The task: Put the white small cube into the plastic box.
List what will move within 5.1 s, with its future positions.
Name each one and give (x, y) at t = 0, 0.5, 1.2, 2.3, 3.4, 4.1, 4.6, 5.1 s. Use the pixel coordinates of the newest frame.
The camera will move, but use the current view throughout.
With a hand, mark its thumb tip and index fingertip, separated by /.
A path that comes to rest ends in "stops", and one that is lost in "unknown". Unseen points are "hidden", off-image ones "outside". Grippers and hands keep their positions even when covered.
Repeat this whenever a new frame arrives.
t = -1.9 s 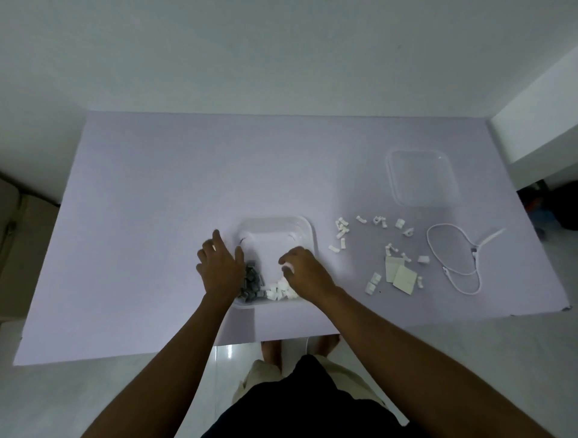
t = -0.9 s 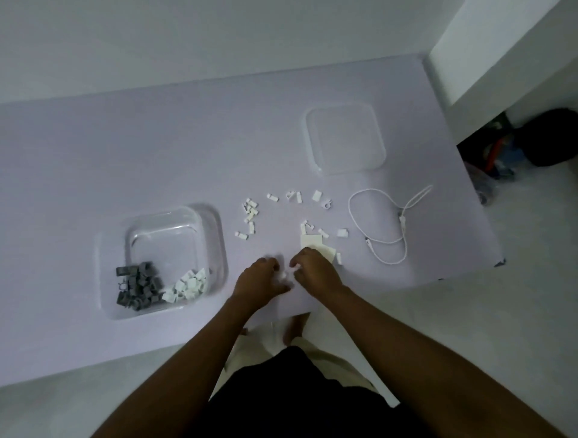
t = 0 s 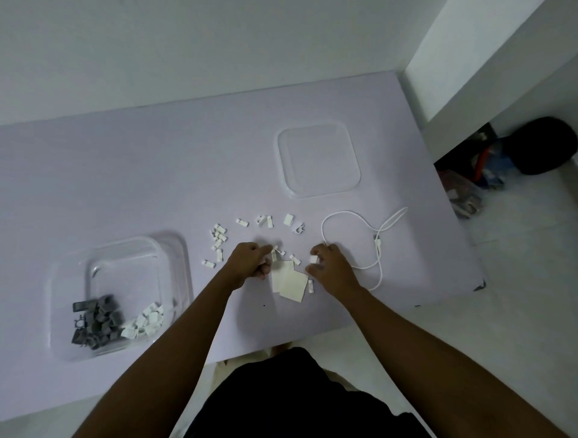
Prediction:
small white cube: (314, 259) (313, 238) hidden (315, 256) hidden hidden hidden hidden
small white cube: (288, 219) (288, 219) (288, 219) (312, 241) (134, 293) hidden hidden hidden
left hand: (269, 250)/(266, 258) (259, 228)/(247, 229) (262, 214)/(256, 216) (253, 218)/(247, 227) (111, 321)/(115, 306) (56, 301)/(66, 302) (101, 264)/(92, 244) (223, 257)/(205, 235)
right hand: (307, 268)/(312, 259) (306, 241)/(308, 236) (296, 231)/(300, 226) (313, 231)/(304, 235) (120, 286)/(123, 292) (131, 334)/(131, 325) (166, 281)/(163, 284) (260, 253)/(264, 234)

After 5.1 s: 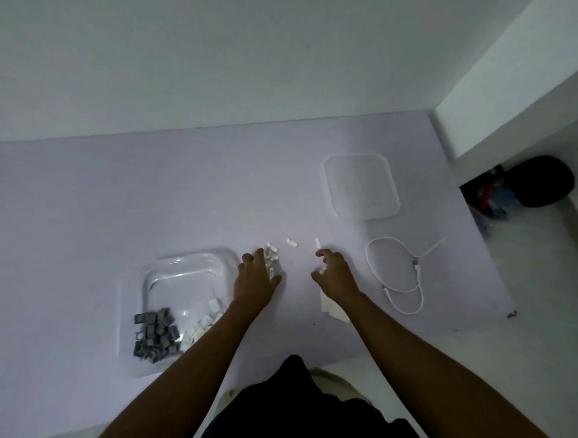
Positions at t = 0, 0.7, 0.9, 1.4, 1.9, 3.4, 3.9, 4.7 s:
bunch of small white pieces: (271, 256) (271, 256) (271, 256) (280, 244) (272, 270) hidden hidden hidden
bunch of small white pieces: (329, 274) (329, 274) (329, 274) (329, 274) (325, 272) (337, 281) (335, 279) (362, 270)
small white oblong piece: (318, 243) (315, 243) (318, 241) (341, 252) hidden hidden hidden hidden
left hand: (281, 276)/(262, 254) (280, 250)/(278, 249) (278, 240)/(281, 240) (280, 234)/(285, 238) (270, 243)/(270, 262) (289, 259)/(285, 258) (284, 260)/(283, 261) (287, 269)/(272, 269)
right hand: (314, 273)/(317, 256) (319, 248)/(313, 244) (319, 244)/(317, 239) (340, 239)/(336, 245) (317, 279)/(326, 261) (351, 270)/(349, 280) (332, 280)/(336, 280) (358, 249)/(356, 260)

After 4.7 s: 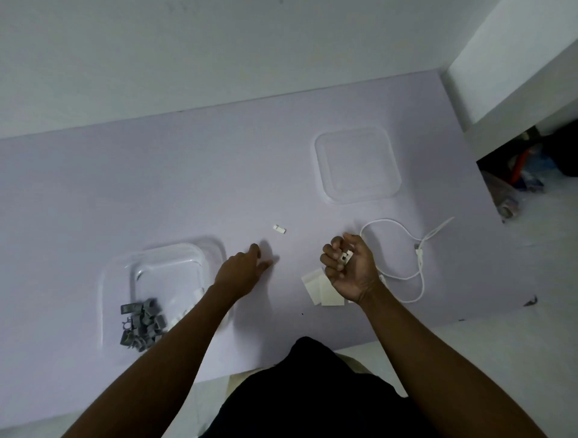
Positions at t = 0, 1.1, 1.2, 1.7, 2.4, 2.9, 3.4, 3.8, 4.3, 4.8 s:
bunch of small white pieces: (345, 258) (353, 293) (348, 281) (340, 275) (320, 255) (307, 240) (291, 231) (279, 224) (191, 246) (156, 282)
left hand: (270, 258)/(256, 258) (254, 253)/(253, 262) (258, 258)/(248, 265) (274, 273)/(266, 262) (276, 269)/(271, 258) (270, 261)/(266, 259) (225, 256)/(224, 265) (132, 292)/(132, 291) (139, 284)/(138, 271) (87, 266)/(101, 268)
right hand: (342, 235)/(338, 248) (351, 280)/(352, 288) (347, 273)/(351, 280) (336, 255)/(334, 267) (282, 248)/(287, 243) (298, 225)/(301, 236) (269, 236)/(275, 229) (263, 220)/(266, 225) (185, 229)/(183, 240) (147, 264)/(144, 276)

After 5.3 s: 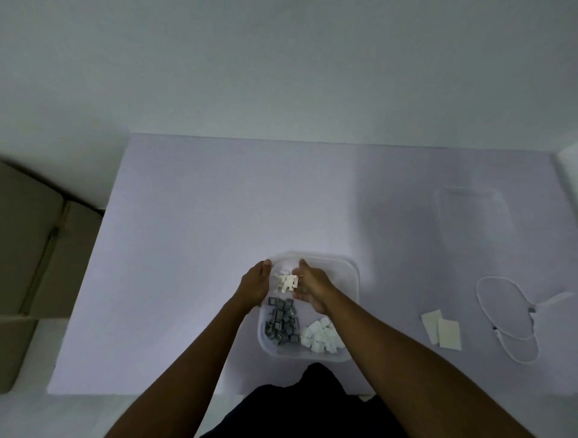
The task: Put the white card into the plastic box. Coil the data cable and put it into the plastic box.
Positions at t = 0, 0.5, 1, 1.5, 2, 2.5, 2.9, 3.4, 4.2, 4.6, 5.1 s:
white data cable: (515, 316) (515, 316) (515, 316) (515, 316) (515, 316) (515, 316) (515, 316) (515, 316) (521, 307) (522, 288) (567, 271)
cream-white card: (449, 334) (449, 334) (450, 330) (462, 323) (396, 260) (342, 282) (344, 286) stops
white card: (431, 325) (431, 325) (434, 323) (447, 324) (369, 256) (314, 284) (326, 285) (322, 279) stops
left hand: (268, 258)/(275, 268) (351, 251)/(340, 242) (438, 331)/(427, 307) (442, 315)/(439, 315) (367, 242)/(363, 250) (307, 272)/(310, 281) (326, 270)/(320, 276) (417, 266)/(411, 269) (481, 306)/(472, 307) (512, 306)/(512, 301) (517, 274)/(527, 286)
right hand: (301, 261)/(290, 274) (397, 276)/(389, 275) (442, 339)/(460, 329) (459, 327)/(461, 326) (406, 263)/(398, 264) (344, 292)/(345, 293) (360, 297)/(362, 300) (457, 304)/(448, 311) (518, 334)/(518, 330) (547, 292)/(542, 291) outside

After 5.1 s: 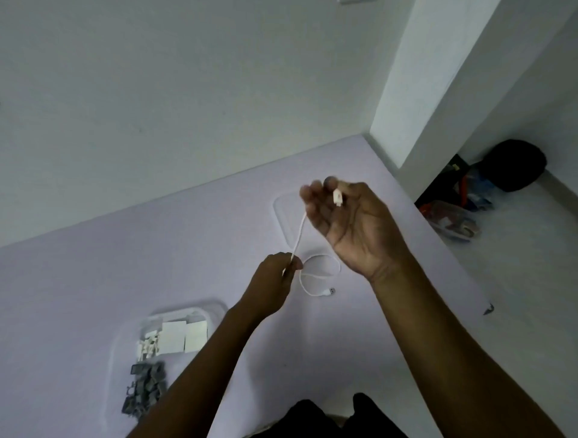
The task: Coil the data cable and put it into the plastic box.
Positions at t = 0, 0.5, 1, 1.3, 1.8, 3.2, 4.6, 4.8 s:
white data cable: (306, 253) (245, 237) (168, 242) (49, 307) (33, 313) (8, 338) (4, 312) outside
left hand: (288, 268)/(298, 275) (246, 209)/(225, 232) (150, 274)/(101, 300) outside outside outside outside outside
right hand: (332, 186)/(332, 186) (264, 225)/(272, 256) (202, 165)/(179, 188) (46, 278)/(82, 338) (30, 277)/(79, 316) outside/(17, 343) outside/(28, 301) (19, 299)/(18, 285)

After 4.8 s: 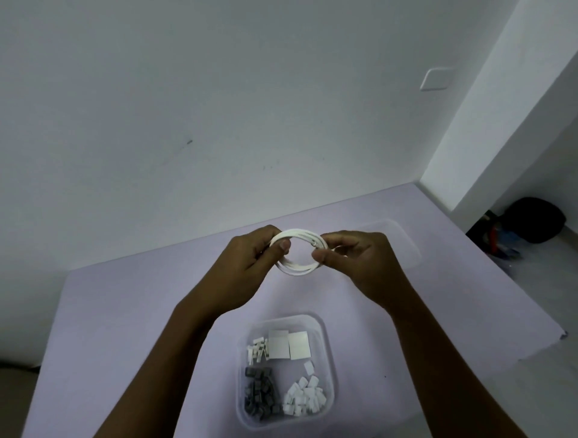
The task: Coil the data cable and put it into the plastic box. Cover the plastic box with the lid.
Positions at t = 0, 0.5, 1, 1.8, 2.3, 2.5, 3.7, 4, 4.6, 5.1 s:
clear plastic lid: (394, 242) (394, 242) (394, 242) (394, 242) (394, 242) (394, 242) (375, 261) (327, 316) (287, 369) (303, 343)
white data cable: (299, 251) (311, 247) (312, 243) (284, 356) (294, 357) stops
left hand: (288, 240)/(286, 258) (281, 243)/(291, 248) (294, 251)/(313, 255) (279, 355)/(277, 358) (282, 327)/(282, 328) (312, 286)/(312, 288) (344, 245)/(332, 245) (289, 303)/(278, 304) (251, 360)/(239, 354) (263, 340)/(254, 340)
right hand: (317, 252)/(316, 244) (333, 247)/(321, 246) (324, 243)/(320, 235) (292, 358)/(292, 362) (305, 328)/(309, 336) (344, 285)/(342, 289) (402, 253)/(405, 269) (353, 306)/(358, 323) (320, 352)/(332, 372) (332, 325)/(342, 344)

